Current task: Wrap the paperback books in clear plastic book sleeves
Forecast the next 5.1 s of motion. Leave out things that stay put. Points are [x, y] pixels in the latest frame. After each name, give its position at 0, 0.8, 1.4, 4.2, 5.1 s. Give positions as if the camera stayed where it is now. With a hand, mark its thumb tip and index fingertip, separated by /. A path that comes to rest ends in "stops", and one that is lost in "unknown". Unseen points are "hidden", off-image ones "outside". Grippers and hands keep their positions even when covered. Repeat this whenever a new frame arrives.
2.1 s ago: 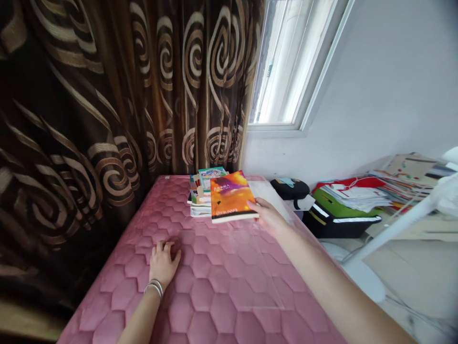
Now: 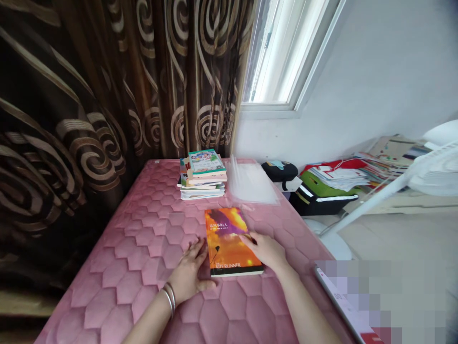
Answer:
orange and purple paperback book: [231, 241] [231, 240] [231, 241] hidden [214, 255]
clear plastic book sleeve: [240, 237] [240, 237] [240, 237] [183, 240] [211, 218]
left hand: [216, 288]/[210, 244] [215, 279]/[210, 246] [215, 279]/[211, 246] [163, 230]/[165, 234] [194, 193]/[198, 196]

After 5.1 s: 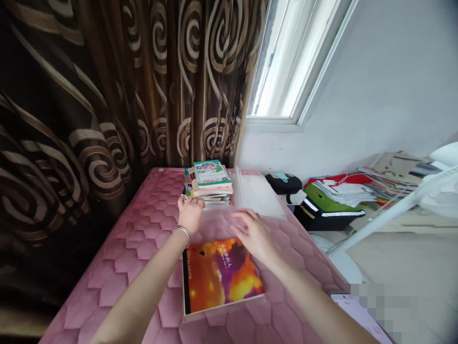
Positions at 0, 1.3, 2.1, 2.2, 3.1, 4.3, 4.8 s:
orange and purple paperback book: [220, 274] [222, 266] [221, 266] [221, 266] [219, 260] [220, 253] [222, 263]
clear plastic book sleeve: [218, 234] [213, 226] [219, 244] stops
left hand: [200, 205]/[203, 208] [198, 295]/[210, 269] [207, 293]/[208, 269] [209, 292]/[209, 270] [202, 238]/[199, 237] [224, 290]/[227, 275] [225, 302]/[226, 284]
right hand: [233, 226]/[230, 218] [218, 200]/[216, 203] [244, 296]/[236, 279] [244, 292]/[236, 278] [214, 262]/[206, 246] [213, 229]/[211, 214] [214, 239]/[212, 223]

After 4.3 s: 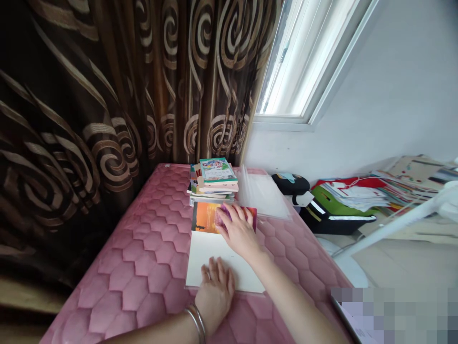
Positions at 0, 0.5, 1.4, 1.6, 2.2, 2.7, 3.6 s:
orange and purple paperback book: [225, 248] [226, 258] [224, 270] stops
clear plastic book sleeve: [225, 245] [225, 245] [220, 230] [222, 227] [219, 219] stops
left hand: [227, 284]/[230, 270] [228, 295]/[229, 278] [198, 221]/[194, 223] [201, 223]/[196, 223] [201, 230]/[199, 217] [202, 230]/[198, 217] [202, 228]/[198, 222]
right hand: [218, 224]/[217, 210] [219, 234]/[217, 219] [209, 247]/[212, 230] [209, 247]/[212, 230] [211, 251]/[213, 235] [211, 251]/[215, 235] [217, 246]/[214, 233]

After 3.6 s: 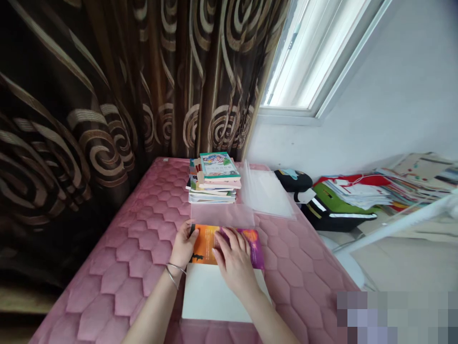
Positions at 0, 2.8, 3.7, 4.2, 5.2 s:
left hand: [201, 228]/[197, 221] [192, 221]/[183, 215] [202, 229]/[193, 224] stops

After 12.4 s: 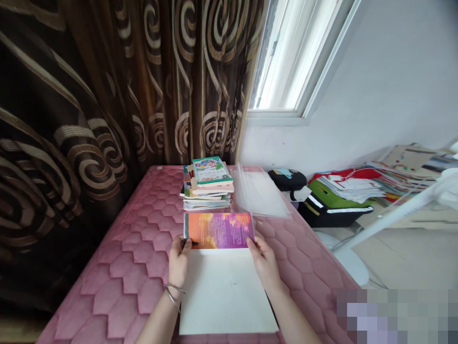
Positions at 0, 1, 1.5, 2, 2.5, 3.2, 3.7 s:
left hand: [192, 238]/[190, 241] [192, 237]/[190, 242] [194, 240]/[190, 241] [194, 236]/[190, 233] [194, 237]/[188, 232] [223, 234]/[216, 219] [222, 238]/[216, 220]
right hand: [248, 239]/[243, 239] [247, 239]/[243, 240] [247, 238]/[243, 238] [244, 233]/[240, 236] [238, 231]/[240, 238] [237, 233]/[239, 236] [212, 229]/[211, 219]

